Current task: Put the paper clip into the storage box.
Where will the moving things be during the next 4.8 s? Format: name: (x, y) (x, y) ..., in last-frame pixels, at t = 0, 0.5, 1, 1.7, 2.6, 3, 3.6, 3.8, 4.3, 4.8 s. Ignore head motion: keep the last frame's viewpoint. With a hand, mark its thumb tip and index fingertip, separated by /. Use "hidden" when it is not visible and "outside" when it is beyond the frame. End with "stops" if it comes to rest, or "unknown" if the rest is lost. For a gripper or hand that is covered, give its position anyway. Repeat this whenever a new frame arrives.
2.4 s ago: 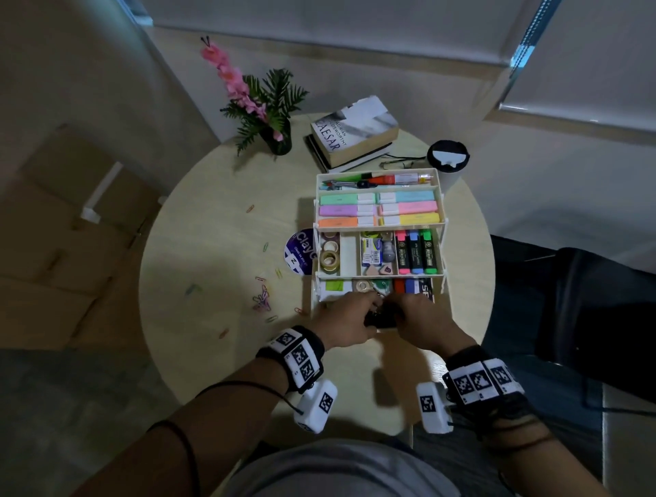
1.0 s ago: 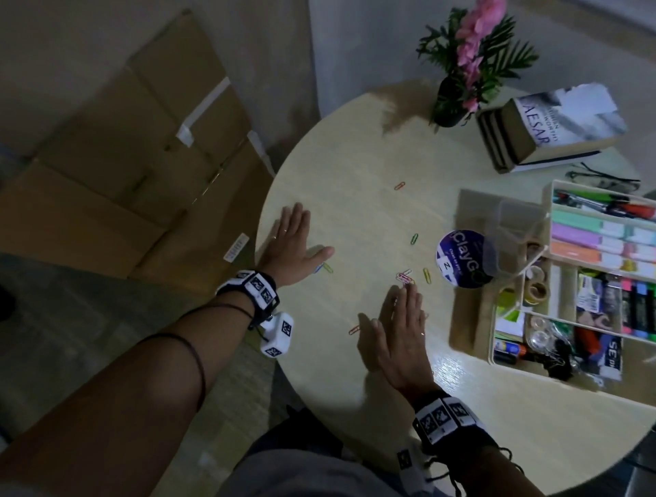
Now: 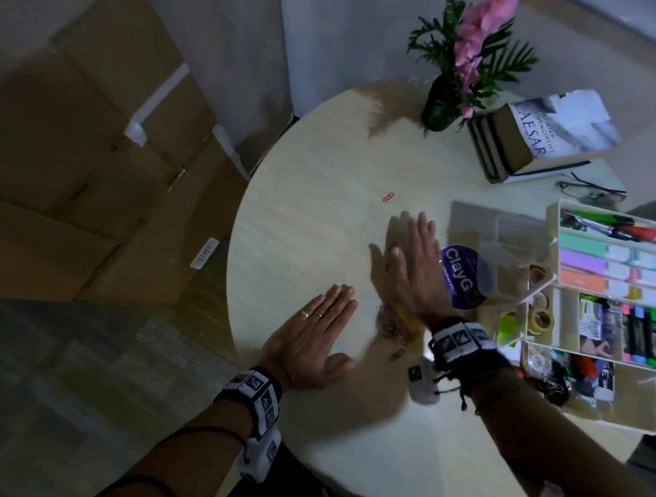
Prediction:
bunch of colored paper clips: (393, 326) (393, 326) (386, 333) (378, 343) (386, 341) (396, 341) (442, 340) (476, 343) (648, 341) (583, 321)
left hand: (355, 358)/(350, 298) (352, 353)/(345, 298) (368, 351)/(352, 292) (361, 393)/(361, 301) (378, 341)/(376, 338) (382, 332)/(384, 333) (397, 331)/(401, 325) (420, 326)/(425, 321) (510, 328)/(513, 321) (546, 333)/(546, 322)
right hand: (398, 250)/(415, 219) (369, 245)/(374, 215) (388, 367)/(398, 323) (385, 350)/(405, 311) (401, 351)/(397, 340) (415, 349)/(413, 339) (451, 354)/(450, 352) (488, 362)/(484, 358) outside/(648, 353) (592, 330)/(588, 334)

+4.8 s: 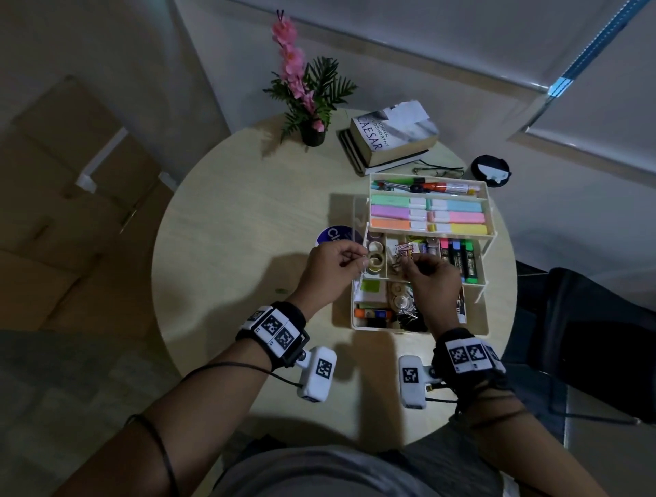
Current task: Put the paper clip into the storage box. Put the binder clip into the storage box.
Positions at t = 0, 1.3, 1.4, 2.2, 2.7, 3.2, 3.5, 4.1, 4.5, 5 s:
small bunch of colored paper clips: (280, 308) (280, 308) (280, 308) (265, 297) (271, 297) (246, 273) (288, 258) (402, 249) hidden hidden
left hand: (363, 262)/(365, 256) (264, 325)/(255, 298) (259, 335)/(252, 302) (273, 302)/(270, 304) (265, 302)/(274, 298) (256, 277)/(255, 282) (295, 264)/(292, 268) (399, 253)/(399, 262) (402, 254)/(398, 264) (343, 269)/(345, 270)
right hand: (406, 259)/(406, 263) (333, 326)/(329, 324) (322, 337)/(313, 317) (285, 313)/(284, 301) (285, 307)/(280, 304) (298, 296)/(297, 298) (380, 264)/(381, 267) (399, 269)/(401, 268) (415, 276)/(409, 272) (394, 289)/(387, 285)

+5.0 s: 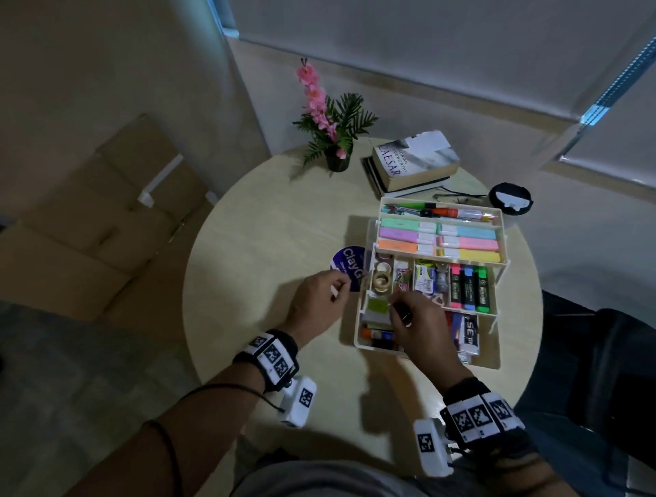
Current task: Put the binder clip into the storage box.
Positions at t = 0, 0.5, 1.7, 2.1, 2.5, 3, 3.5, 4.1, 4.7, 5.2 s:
yellow paper clip: (310, 324) (310, 324) hidden hidden (293, 315) hidden hidden (387, 299) hidden hidden
left hand: (346, 286)/(349, 287) (278, 318)/(286, 308) (273, 321)/(280, 314) (284, 314)/(286, 317) (287, 315)/(288, 313) (271, 314)/(269, 319) (272, 315)/(271, 317) (373, 287)/(373, 286) (396, 275)/(404, 283) (364, 233)/(363, 242)
right hand: (395, 310)/(388, 305) (313, 334)/(309, 328) (310, 327)/(311, 331) (303, 327)/(310, 328) (299, 326)/(296, 312) (303, 320)/(304, 321) (303, 320)/(310, 314) (393, 296)/(396, 305) (411, 292)/(408, 305) (478, 259)/(477, 256)

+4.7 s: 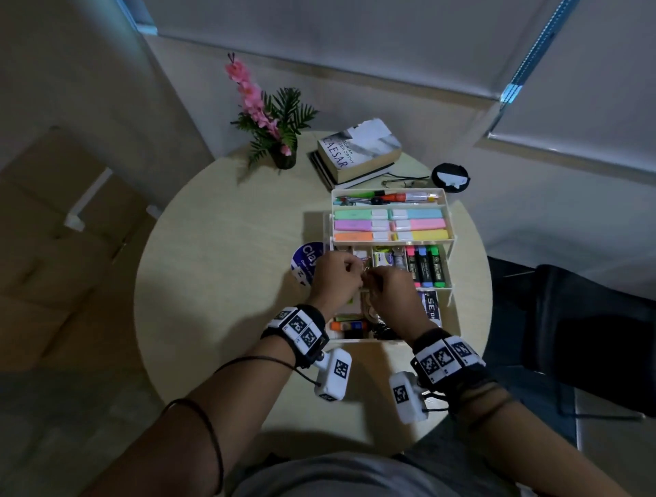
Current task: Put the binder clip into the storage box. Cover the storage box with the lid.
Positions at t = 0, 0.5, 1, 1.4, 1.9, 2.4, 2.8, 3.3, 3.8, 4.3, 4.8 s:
tiered storage box with clear hinged lid: (392, 261) (392, 261) (385, 265) (390, 269) (396, 282) (400, 298) (402, 302) (399, 307) (387, 284) (381, 271) (381, 272)
left hand: (356, 265)/(365, 272) (320, 228)/(320, 237) (325, 228)/(329, 227) (320, 220)/(325, 222) (329, 234)/(320, 237) (330, 310)/(320, 309) (321, 280)/(325, 292) (337, 318)/(327, 323) (328, 289)/(320, 287) (376, 307)/(346, 303) (379, 304)/(385, 309)
right hand: (372, 279)/(371, 292) (429, 238)/(428, 236) (454, 229)/(448, 237) (459, 245)/(459, 251) (461, 285)/(466, 297) (453, 310)/(460, 319) (493, 290)/(471, 300) (469, 302)/(458, 323) (445, 283)/(443, 311) (434, 271)/(432, 283) (437, 272)/(432, 280)

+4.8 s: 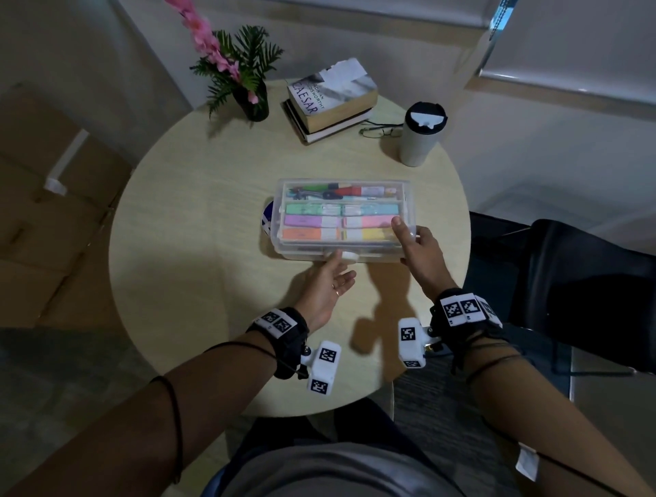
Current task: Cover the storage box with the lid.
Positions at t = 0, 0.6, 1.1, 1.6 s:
tiered storage box with clear hinged lid: (343, 220) (342, 220) (337, 206) (305, 155)
left hand: (341, 253)/(349, 259) (304, 267)/(313, 270) (289, 205)/(292, 201) (258, 152)/(268, 159)
right hand: (397, 216)/(400, 229) (399, 214)/(387, 225) (384, 214)/(382, 215) (344, 154)/(344, 161)

